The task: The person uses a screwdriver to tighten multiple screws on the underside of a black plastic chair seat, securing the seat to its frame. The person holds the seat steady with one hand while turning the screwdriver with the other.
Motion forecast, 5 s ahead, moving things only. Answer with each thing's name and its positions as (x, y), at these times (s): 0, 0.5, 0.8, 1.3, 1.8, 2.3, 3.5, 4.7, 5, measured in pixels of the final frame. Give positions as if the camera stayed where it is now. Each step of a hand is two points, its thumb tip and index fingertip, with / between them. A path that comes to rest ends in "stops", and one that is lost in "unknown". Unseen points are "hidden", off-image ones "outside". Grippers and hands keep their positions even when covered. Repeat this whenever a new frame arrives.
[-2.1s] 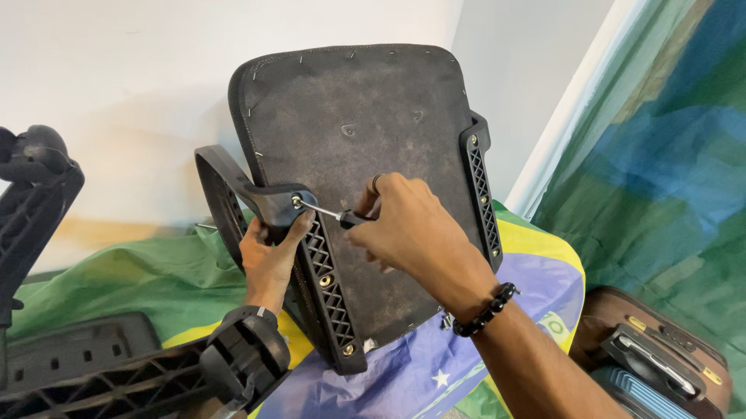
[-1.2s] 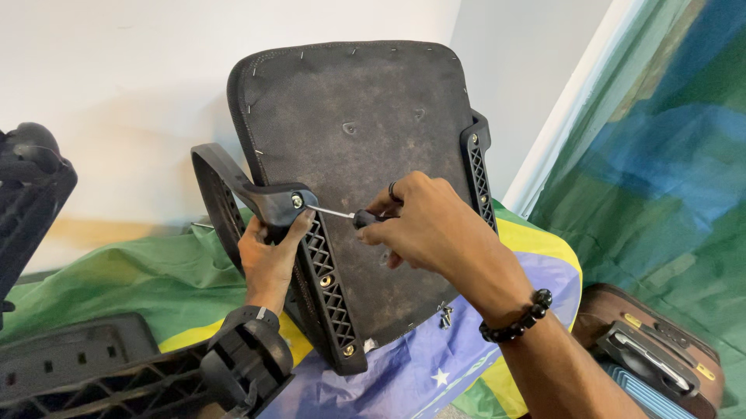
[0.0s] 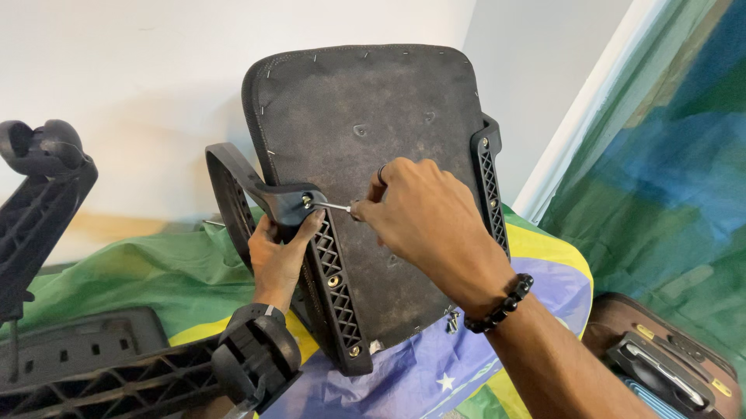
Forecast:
right hand: (362, 210)/(382, 212) (363, 212)/(375, 207) (359, 204)/(376, 209) (363, 199)/(386, 222) (362, 200)/(385, 221) (363, 206)/(387, 231) (347, 232)/(372, 218) (364, 211)/(376, 206) (366, 208)/(373, 192)

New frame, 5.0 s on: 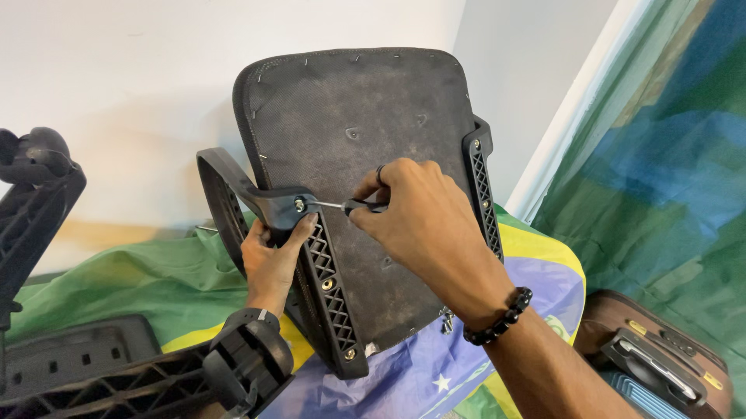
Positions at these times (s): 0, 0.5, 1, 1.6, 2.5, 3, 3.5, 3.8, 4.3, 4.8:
black-handled screwdriver: (352, 207) (349, 211) (344, 212) (346, 213) (346, 216) (348, 216) (350, 215) (351, 217) (344, 220) (344, 220)
left hand: (312, 219)/(295, 214) (313, 219)/(296, 215) (316, 228)/(298, 214) (324, 235)/(308, 222) stops
right hand: (357, 211)/(364, 195) (353, 216)/(356, 202) (345, 216)/(352, 200) (348, 218)/(365, 208) (354, 211)/(377, 228) (353, 218)/(369, 233) (350, 218)/(375, 218) (350, 224)/(370, 224) (348, 216)/(370, 232) (347, 215)/(363, 239)

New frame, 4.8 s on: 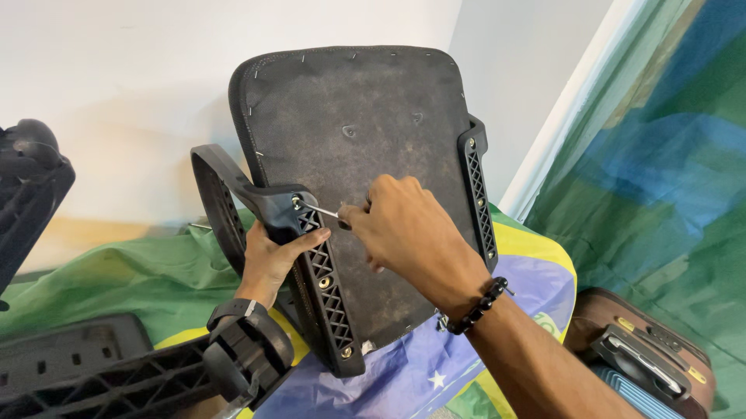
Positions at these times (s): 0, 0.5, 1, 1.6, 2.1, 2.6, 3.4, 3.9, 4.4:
black-handled screwdriver: (344, 218) (345, 212) (344, 215) (347, 213) (355, 215) (353, 217) (347, 204) (349, 203) (348, 214)
left hand: (326, 234)/(306, 218) (325, 233)/(307, 222) (325, 233)/(303, 220) (325, 233)/(304, 221) (325, 236)/(303, 218) (324, 234)/(295, 216) (309, 209)/(292, 203) (311, 211)/(298, 209) (311, 214)/(297, 211)
right hand: (346, 213)/(362, 237) (349, 208)/(375, 227) (346, 214)/(371, 230) (351, 219)/(377, 233) (360, 229)/(368, 213) (352, 215)/(364, 229) (352, 212)/(369, 200) (351, 212)/(365, 203) (347, 217)/(371, 236)

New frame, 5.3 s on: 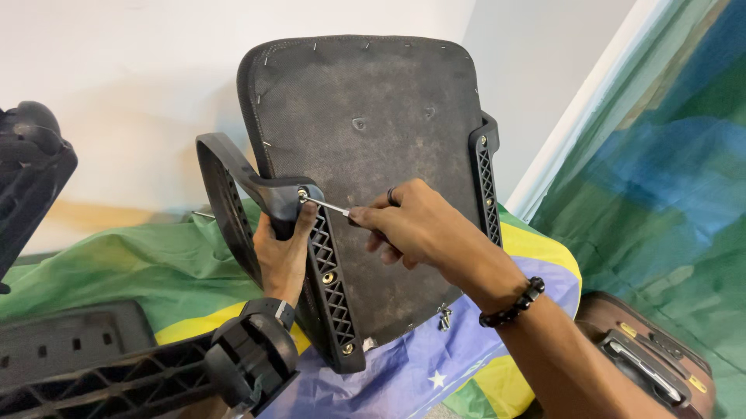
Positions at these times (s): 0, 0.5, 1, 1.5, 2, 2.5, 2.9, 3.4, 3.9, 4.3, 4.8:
black-handled screwdriver: (356, 215) (360, 211) (366, 207) (355, 201) (355, 195) (352, 190) (356, 195) (350, 201) (355, 200) (353, 200) (349, 194)
left hand: (313, 205)/(300, 205) (317, 207)/(295, 203) (320, 200)/(284, 191) (315, 198)/(289, 188) (315, 197)/(291, 189) (316, 197)/(293, 188) (317, 199)/(293, 189) stops
right hand: (355, 212)/(357, 227) (366, 224)/(373, 211) (365, 206)/(380, 233) (357, 205)/(376, 204) (361, 196)/(397, 209) (364, 187)/(411, 212) (354, 190)/(383, 219) (362, 211)/(368, 198) (353, 199)/(373, 203) (360, 210)/(384, 214) (359, 198)/(372, 194)

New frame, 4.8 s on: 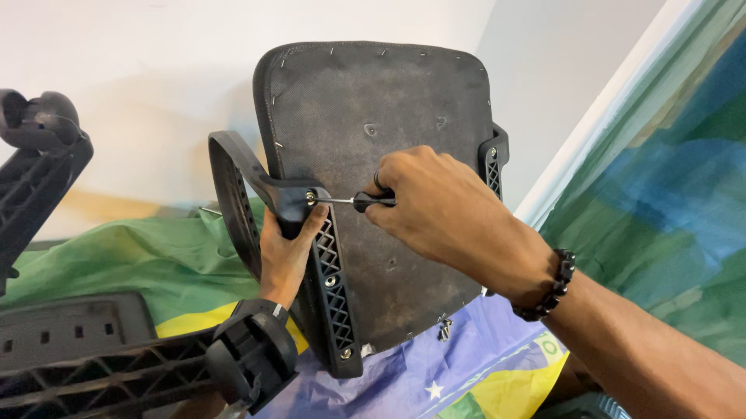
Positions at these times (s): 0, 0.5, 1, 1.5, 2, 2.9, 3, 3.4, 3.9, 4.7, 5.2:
black-handled screwdriver: (362, 201) (364, 201) (382, 222) (390, 224) (393, 212) (388, 202) (387, 202) (387, 201) (376, 203) (374, 210) (362, 213)
right hand: (372, 206)/(384, 203) (370, 196)/(376, 206) (390, 226)/(402, 219) (392, 226)/(410, 211) (407, 218)/(414, 213) (396, 201)/(405, 200) (399, 201)/(412, 204) (398, 201)/(406, 203) (385, 210)/(400, 208) (380, 226)/(383, 193) (362, 212)/(384, 217)

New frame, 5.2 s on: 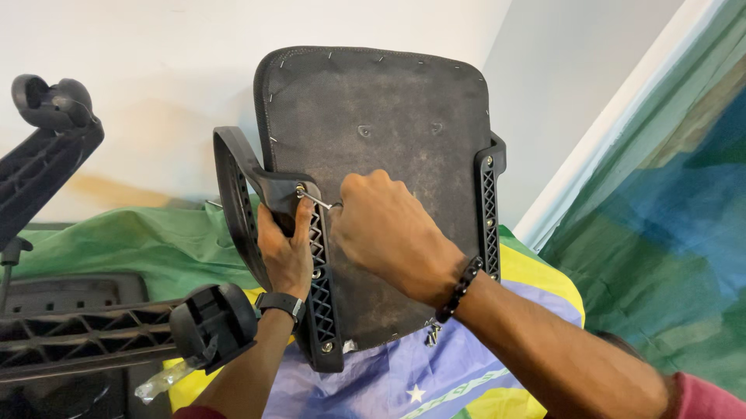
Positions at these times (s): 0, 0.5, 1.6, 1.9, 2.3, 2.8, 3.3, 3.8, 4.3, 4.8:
black-handled screwdriver: (335, 207) (341, 196) (336, 189) (339, 187) (353, 191) (333, 192) (330, 194) (333, 193) (328, 194) (338, 200)
left hand: (308, 200)/(289, 202) (304, 196)/(256, 201) (303, 198)/(277, 198) (304, 198)/(278, 198) stops
right hand: (333, 205)/(356, 212) (347, 196)/(352, 194) (345, 191)/(375, 194) (351, 183)/(387, 195) (348, 187)/(360, 212) (338, 193)/(352, 192) (340, 194)/(364, 201) (341, 198)/(365, 207) (336, 198)/(362, 205) (346, 204)/(375, 212)

